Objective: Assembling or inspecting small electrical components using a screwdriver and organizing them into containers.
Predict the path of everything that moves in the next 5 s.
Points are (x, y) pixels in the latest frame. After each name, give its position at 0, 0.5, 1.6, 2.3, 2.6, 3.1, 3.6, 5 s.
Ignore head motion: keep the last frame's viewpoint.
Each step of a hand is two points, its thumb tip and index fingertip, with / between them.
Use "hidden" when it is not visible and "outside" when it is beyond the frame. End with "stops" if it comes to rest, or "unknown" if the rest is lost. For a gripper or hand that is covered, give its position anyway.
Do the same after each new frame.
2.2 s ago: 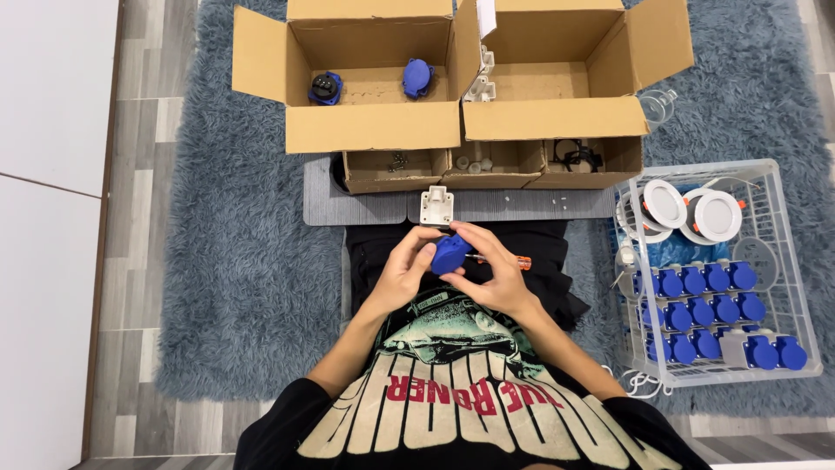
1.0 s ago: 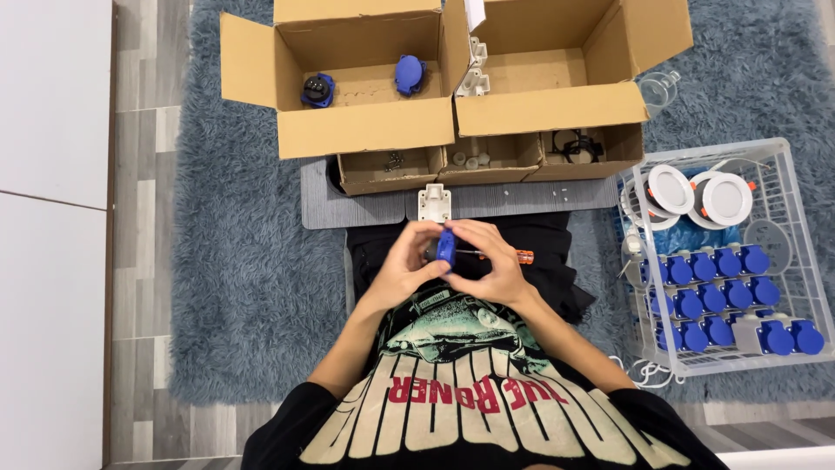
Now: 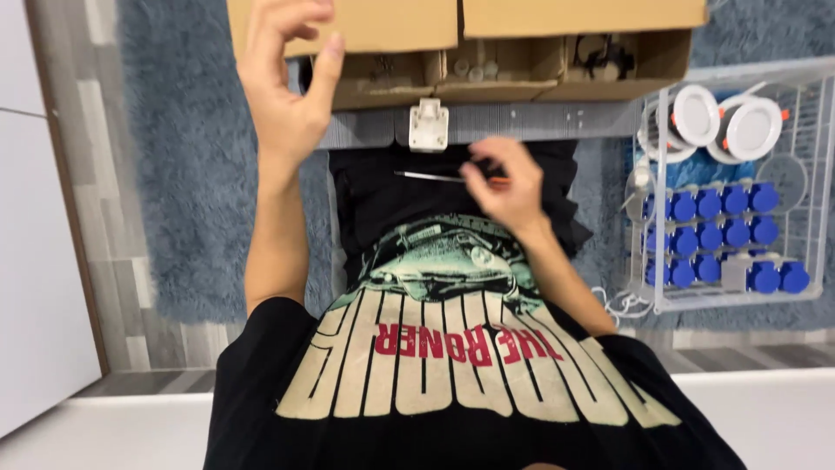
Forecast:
white square socket housing: (428, 127) (428, 127) (441, 140) (451, 138) (446, 134) (448, 138) stops
left hand: (338, 41)/(329, 14) (413, 150)/(404, 121) (456, 166)/(423, 145) (460, 168)/(449, 121) (454, 164)/(448, 121) (461, 167)/(451, 124) (465, 162)/(450, 118) (459, 169)/(450, 102)
right hand: (469, 169)/(475, 148) (496, 143)/(514, 115) (449, 133)/(446, 133) (457, 129)/(457, 127) (453, 143)/(450, 135) (449, 141)/(444, 137) (449, 135)/(444, 129) (461, 128)/(451, 120)

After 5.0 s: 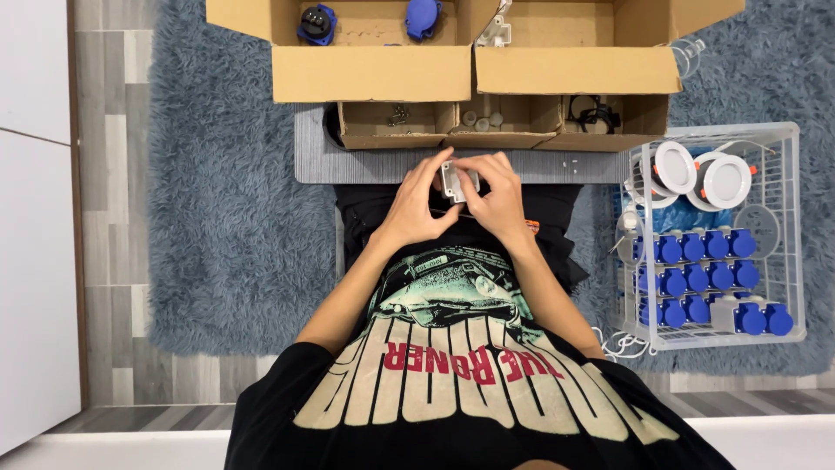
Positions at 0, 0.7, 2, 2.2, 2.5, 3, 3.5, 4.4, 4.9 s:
left hand: (458, 208)/(452, 149) (460, 203)/(454, 157) (456, 205)/(448, 168) (456, 205)/(449, 168) (461, 203)/(450, 165) (468, 202)/(454, 153) stops

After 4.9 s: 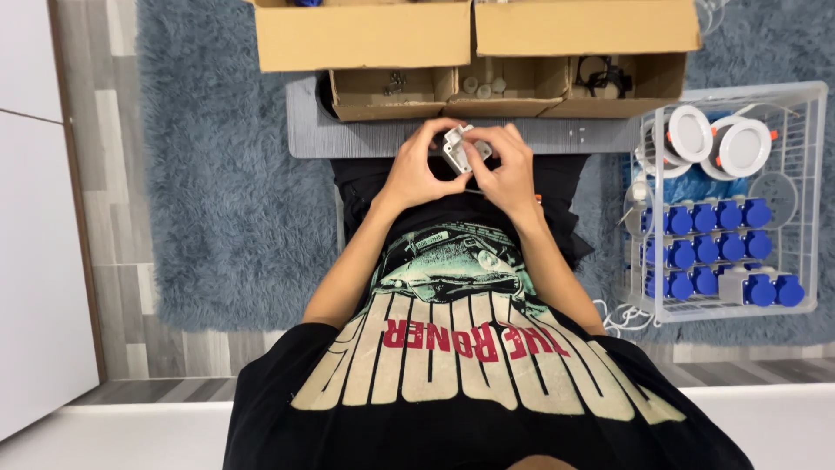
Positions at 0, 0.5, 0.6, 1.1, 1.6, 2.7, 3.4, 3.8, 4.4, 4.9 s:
white square socket housing: (463, 149) (460, 152) (460, 153) (459, 156) (459, 150) (462, 168) (460, 157) stops
left hand: (469, 178)/(457, 124) (465, 180)/(456, 125) (464, 182)/(456, 126) (462, 183)/(456, 129) (463, 178)/(453, 124) (467, 183)/(460, 149) (475, 175)/(464, 139) stops
right hand: (465, 143)/(464, 136) (462, 148)/(460, 142) (464, 150)/(462, 144) (462, 156)/(458, 151) (463, 147)/(460, 144) (464, 163)/(460, 157) (465, 145)/(457, 142) stops

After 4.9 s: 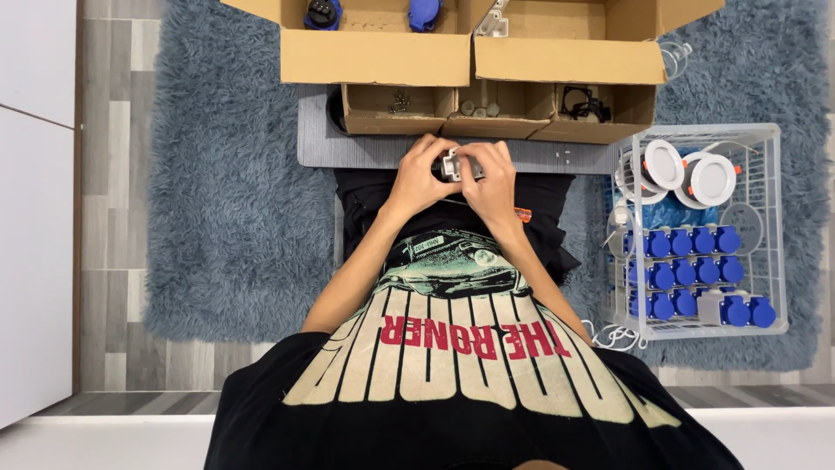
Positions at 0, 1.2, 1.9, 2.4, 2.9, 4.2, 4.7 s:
right hand: (463, 156)/(456, 154) (458, 161)/(452, 159) (481, 148)/(478, 141) (498, 148)/(495, 142) (487, 161)/(486, 152) (463, 152)/(457, 151) (463, 152)/(456, 150)

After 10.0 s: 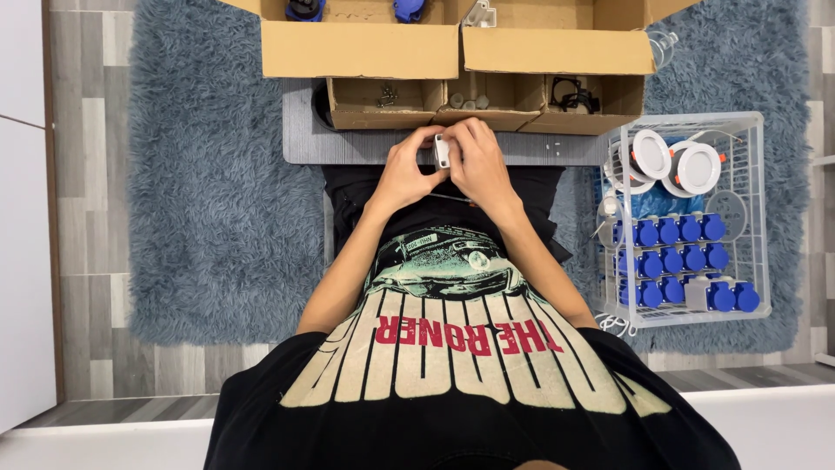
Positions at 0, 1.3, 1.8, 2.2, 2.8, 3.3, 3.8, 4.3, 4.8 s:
right hand: (452, 141)/(445, 140) (482, 156)/(480, 151) (469, 163)/(463, 157) stops

